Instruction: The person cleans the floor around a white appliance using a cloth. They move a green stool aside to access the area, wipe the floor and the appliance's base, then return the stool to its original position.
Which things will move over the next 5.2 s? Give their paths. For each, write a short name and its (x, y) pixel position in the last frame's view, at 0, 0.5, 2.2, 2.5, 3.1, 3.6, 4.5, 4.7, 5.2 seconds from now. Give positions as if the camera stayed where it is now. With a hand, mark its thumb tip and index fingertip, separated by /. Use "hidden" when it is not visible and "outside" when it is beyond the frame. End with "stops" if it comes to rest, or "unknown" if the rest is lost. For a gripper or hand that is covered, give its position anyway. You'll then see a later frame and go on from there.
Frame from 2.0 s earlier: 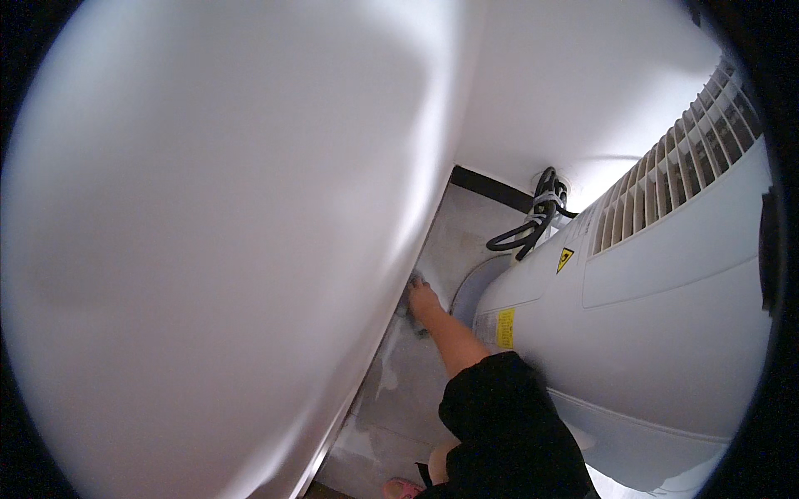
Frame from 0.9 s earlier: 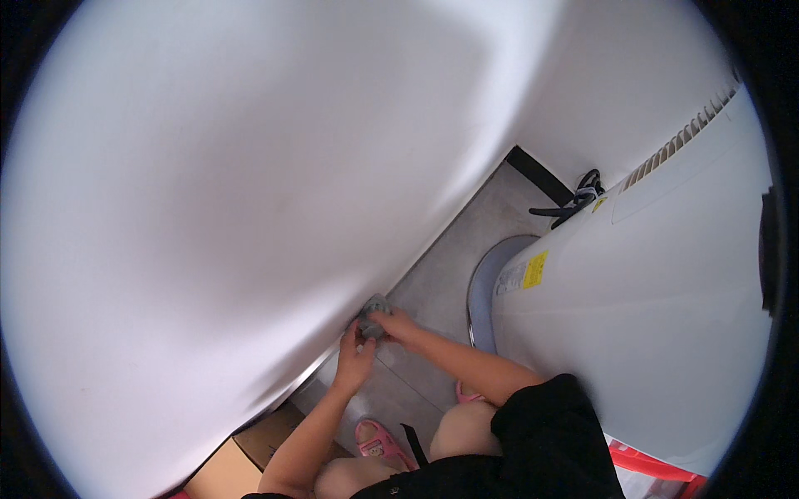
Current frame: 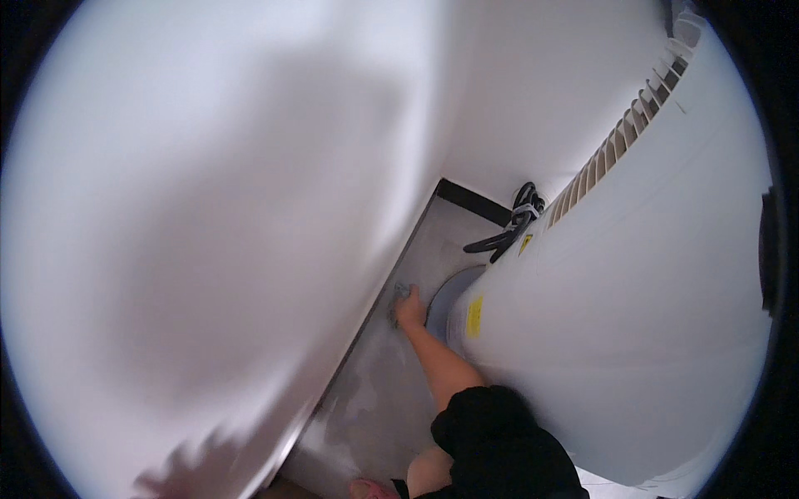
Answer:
gray-green cloth: (398, 299) (407, 276) (482, 247) (503, 254) (433, 283) (401, 303) (459, 242) (428, 250) (449, 247)
right hand: (396, 299)/(411, 288) (408, 279)/(418, 274) (471, 244)/(479, 250) (500, 256)/(504, 259) (419, 290)/(423, 284) (391, 313)/(397, 297) (449, 246)/(459, 243) (424, 259)/(431, 252) (452, 251)/(457, 248)

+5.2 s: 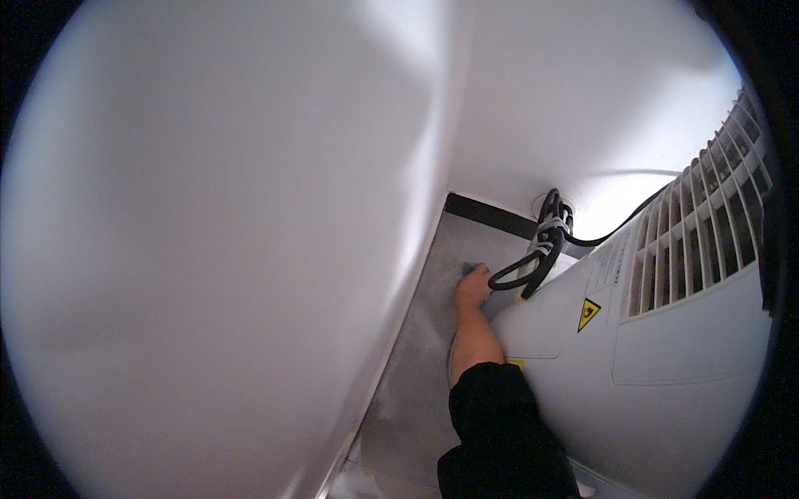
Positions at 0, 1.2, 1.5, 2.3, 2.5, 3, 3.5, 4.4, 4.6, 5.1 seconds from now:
gray-green cloth: (469, 269) (426, 277) (402, 342) (482, 241) (446, 251) (415, 336) (400, 410) (428, 339) (414, 366) (400, 367)
left hand: outside outside outside outside/(213, 492) outside outside outside outside stops
right hand: (473, 273)/(479, 269) (430, 282)/(436, 268) (402, 341)/(410, 333) (470, 248)/(479, 244) (443, 261)/(447, 253) (407, 347)/(409, 338) (404, 425)/(395, 413) (430, 358)/(429, 346) (420, 382)/(420, 373) (399, 387)/(395, 376)

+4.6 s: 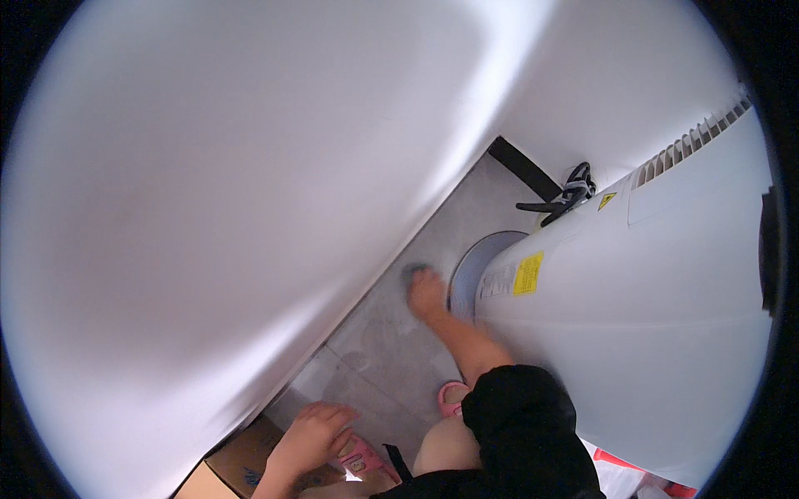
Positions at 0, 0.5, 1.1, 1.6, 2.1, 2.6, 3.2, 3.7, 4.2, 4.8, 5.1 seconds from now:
gray-green cloth: (413, 273) (402, 267) (326, 365) (429, 297) (345, 380) (426, 294) (364, 366) (389, 349) (346, 380) (348, 382) (342, 385)
left hand: (349, 432)/(355, 416) (346, 440)/(350, 421) (371, 463)/(379, 441) (373, 463)/(377, 440) (374, 465)/(381, 442) (368, 462)/(371, 438) (330, 452)/(327, 428) (349, 421)/(344, 400) (326, 376)/(326, 375) (336, 396)/(334, 386) (330, 400)/(331, 388)
right hand: (414, 289)/(416, 282) (395, 287)/(394, 275) (339, 375)/(327, 369) (424, 312)/(429, 300) (361, 395)/(352, 392) (419, 306)/(421, 296) (373, 386)/(366, 381) (373, 335)/(366, 329) (343, 363)/(336, 364) (348, 365)/(342, 369) (346, 371)/(335, 378)

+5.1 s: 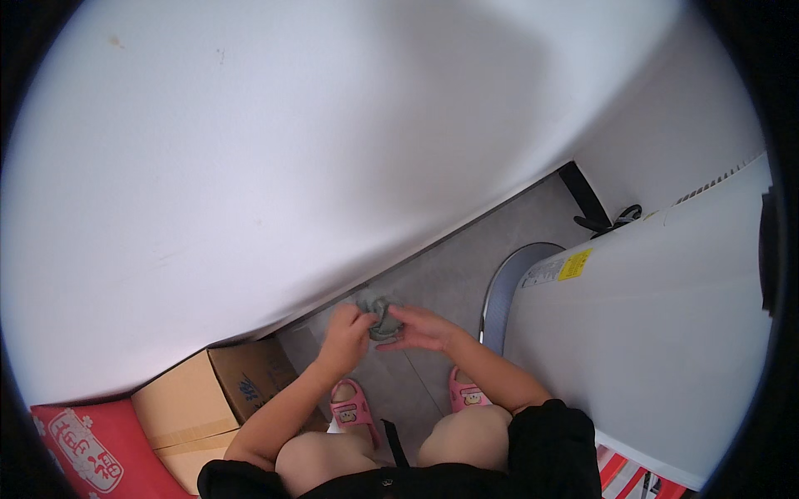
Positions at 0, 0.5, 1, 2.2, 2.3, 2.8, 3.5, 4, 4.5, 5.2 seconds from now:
gray-green cloth: (381, 319) (391, 321) (381, 317) (389, 332) (385, 339) (396, 329) (377, 334) (423, 291) (439, 276) (419, 317)
left hand: (363, 330)/(371, 318) (384, 330)/(377, 308) (370, 312)/(364, 312) (364, 308)/(366, 307) (366, 313)/(368, 312) (354, 309)/(350, 302) (377, 344)/(368, 320) (384, 341)/(373, 310) (379, 341)/(378, 326) (383, 300)/(392, 305)
right hand: (391, 306)/(375, 312) (403, 296)/(383, 306) (388, 319)/(380, 311) (391, 314)/(377, 327) (384, 332)/(378, 338) (405, 314)/(390, 325) (375, 334)/(381, 321) (423, 287)/(428, 278) (442, 262)/(428, 267) (415, 292)/(401, 317)

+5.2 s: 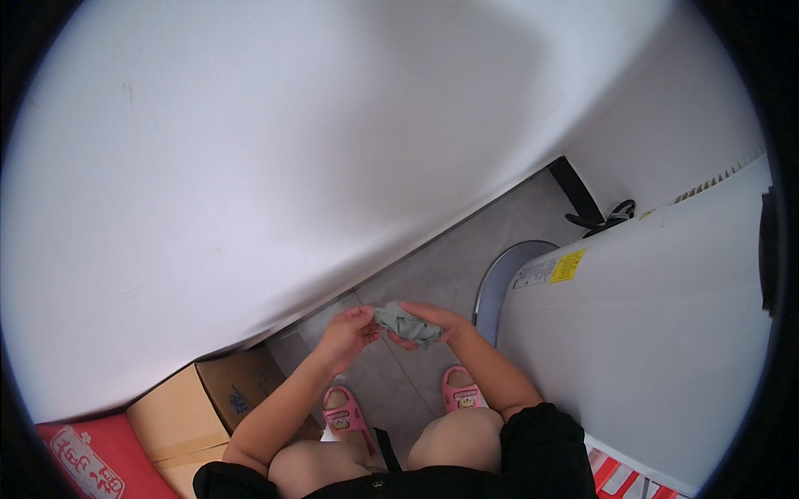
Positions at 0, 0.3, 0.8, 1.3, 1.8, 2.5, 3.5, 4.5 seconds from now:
gray-green cloth: (406, 324) (407, 327) (400, 314) (412, 253) (423, 248) (425, 304) (375, 337) (413, 319)
left hand: (368, 308)/(378, 313) (373, 313)/(378, 313) (366, 320)/(362, 311) (381, 344)/(380, 334) (395, 358)/(396, 349) (378, 360)/(379, 350) (338, 412)/(342, 395) (337, 402)/(339, 389)
right hand: (401, 300)/(387, 325) (401, 303)/(384, 327) (401, 291)/(388, 291) (406, 267)/(410, 250) (416, 260)/(421, 240) (422, 317)/(420, 305) (378, 351)/(370, 344) (414, 338)/(407, 326)

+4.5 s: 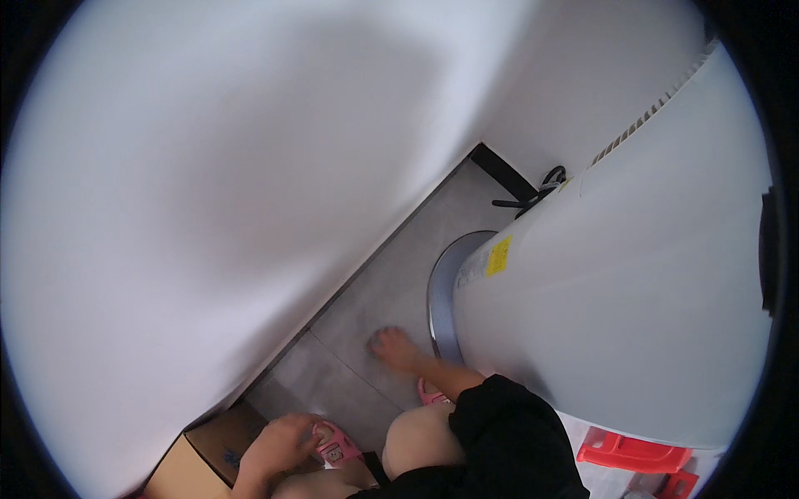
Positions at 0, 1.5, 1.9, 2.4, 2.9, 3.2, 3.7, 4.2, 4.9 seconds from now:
gray-green cloth: (377, 339) (394, 291) (416, 259) (413, 335) (421, 323) (444, 274) (418, 332) (402, 300) (401, 345)
left hand: (320, 437)/(319, 425) (149, 347)/(135, 346) (159, 354)/(132, 344) (140, 383)/(135, 363) (137, 381)/(133, 364) (145, 386)/(141, 369) (228, 426)/(226, 428) (243, 427)/(245, 420) (260, 435)/(263, 429)
right hand: (383, 357)/(373, 347) (390, 302)/(392, 297) (409, 271)/(409, 262) (406, 345)/(409, 337) (414, 335)/(415, 329) (436, 282)/(442, 276) (411, 341)/(413, 335) (395, 313)/(394, 300) (404, 357)/(400, 342)

